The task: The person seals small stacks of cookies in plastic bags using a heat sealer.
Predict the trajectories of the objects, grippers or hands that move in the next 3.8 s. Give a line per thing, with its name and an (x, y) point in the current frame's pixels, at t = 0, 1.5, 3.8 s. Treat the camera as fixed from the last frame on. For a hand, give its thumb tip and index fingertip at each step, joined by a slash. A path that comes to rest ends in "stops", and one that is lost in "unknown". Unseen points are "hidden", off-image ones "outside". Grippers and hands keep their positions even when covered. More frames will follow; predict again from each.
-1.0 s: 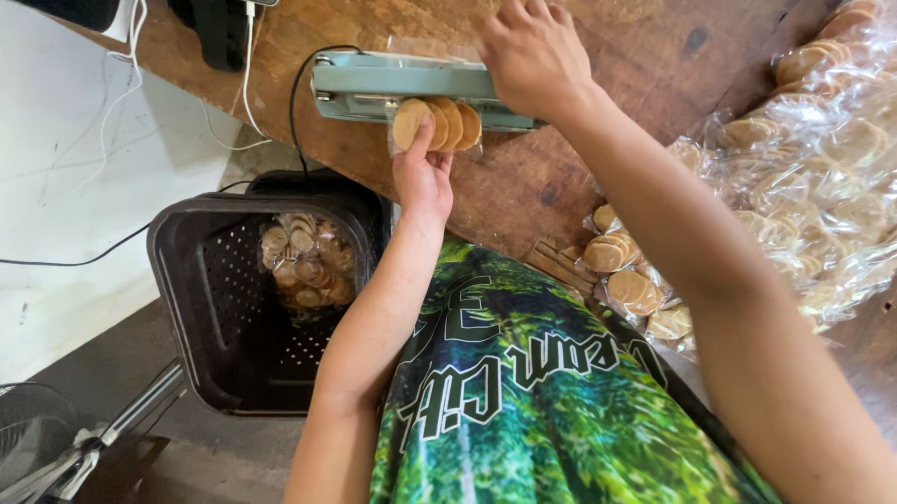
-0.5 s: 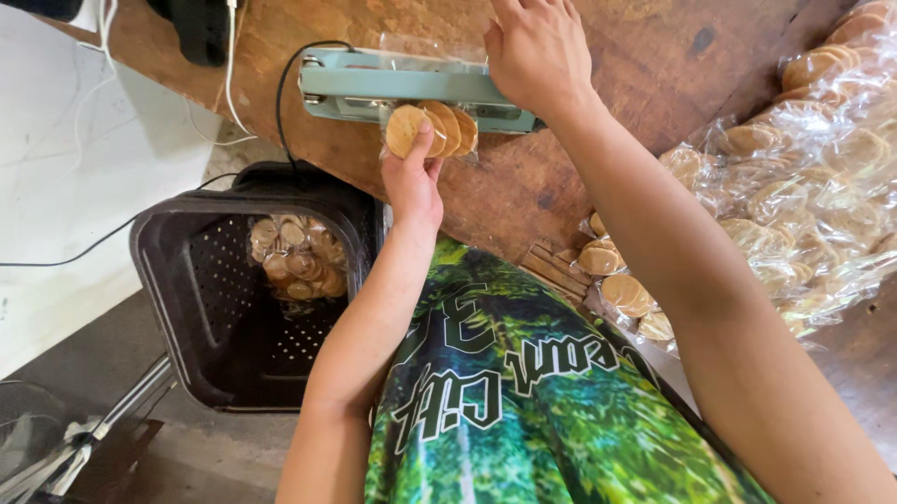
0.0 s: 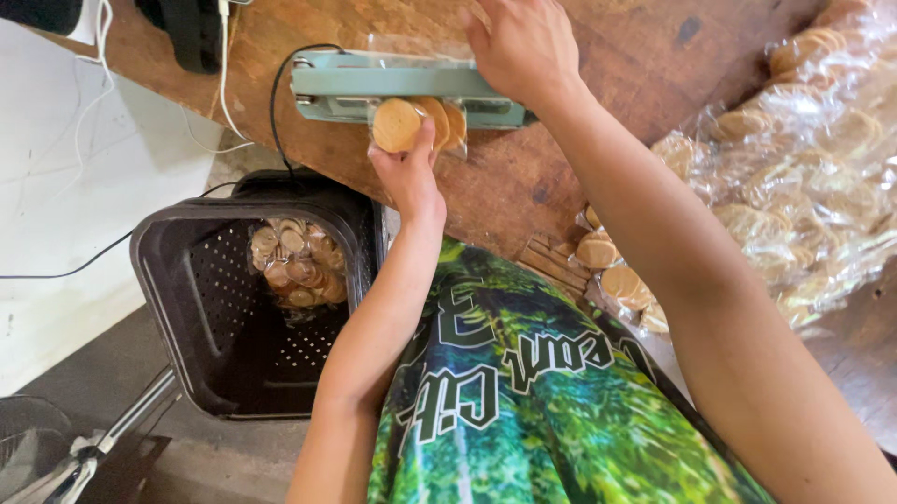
clear bag of round cookies: (418, 123) (285, 284) (285, 284)
clear bag of round cookies: hidden (591, 206) (422, 111)
left hand: (429, 120)/(396, 117) (574, 190)/(576, 166) (430, 104)/(396, 107)
right hand: (469, 19)/(477, 2) (666, 144)/(676, 139) (524, 2)/(522, 17)

